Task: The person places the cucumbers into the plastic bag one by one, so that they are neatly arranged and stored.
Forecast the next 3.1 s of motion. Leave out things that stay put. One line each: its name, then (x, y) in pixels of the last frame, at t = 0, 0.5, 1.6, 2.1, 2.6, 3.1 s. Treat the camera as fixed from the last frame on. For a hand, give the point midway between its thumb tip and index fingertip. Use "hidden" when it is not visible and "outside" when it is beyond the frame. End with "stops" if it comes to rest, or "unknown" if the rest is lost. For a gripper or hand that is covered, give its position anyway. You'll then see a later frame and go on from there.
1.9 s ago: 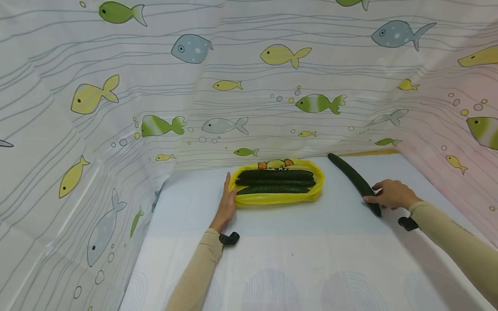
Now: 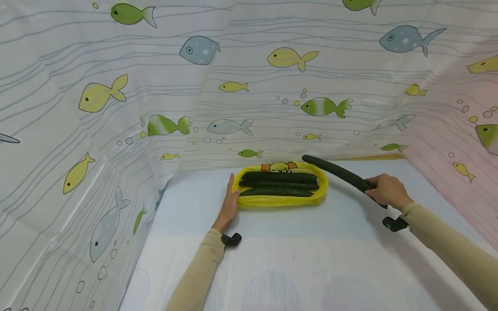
long dark green cucumber: (346, 176) (330, 167) (281, 179) (276, 183) stops
right hand: (365, 187) (351, 178) (309, 182) (295, 185) (295, 185) (300, 189)

